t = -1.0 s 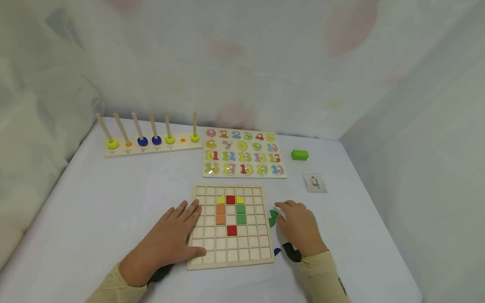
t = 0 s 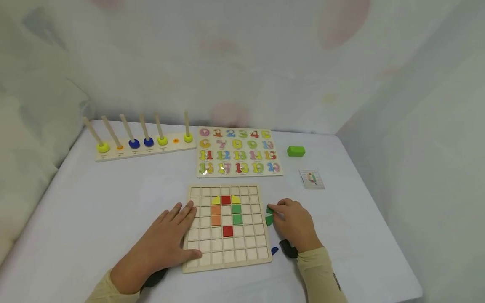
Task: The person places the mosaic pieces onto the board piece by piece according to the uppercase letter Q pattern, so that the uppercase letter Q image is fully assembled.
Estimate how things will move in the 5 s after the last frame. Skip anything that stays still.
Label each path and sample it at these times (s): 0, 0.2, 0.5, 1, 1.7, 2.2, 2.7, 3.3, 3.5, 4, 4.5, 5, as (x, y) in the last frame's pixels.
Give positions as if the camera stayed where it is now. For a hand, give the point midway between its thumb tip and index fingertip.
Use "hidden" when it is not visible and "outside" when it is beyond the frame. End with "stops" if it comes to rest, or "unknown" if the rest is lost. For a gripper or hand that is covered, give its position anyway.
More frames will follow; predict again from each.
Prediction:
green quarter-circle mosaic tile: (270, 210) (275, 208) (275, 211) (276, 210) (260, 220) (237, 231) stops
green quarter-circle mosaic tile: (269, 221) (269, 221) (269, 221) (269, 221) (269, 221) (269, 221) (269, 221) (270, 227) (272, 226) (249, 225) (215, 231) (217, 232)
right hand: (267, 212) (270, 211) (269, 214) (271, 215) (253, 224) (231, 237) (262, 221) (264, 231) (265, 230) (239, 230) (211, 236) (264, 250)

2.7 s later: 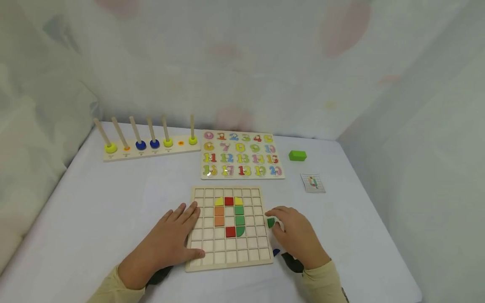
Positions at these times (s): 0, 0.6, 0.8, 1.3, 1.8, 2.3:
green quarter-circle mosaic tile: (271, 222) (272, 228) (274, 228) (251, 225) (218, 231) (220, 232)
right hand: (264, 222) (266, 232) (266, 231) (242, 230) (214, 236) (266, 250)

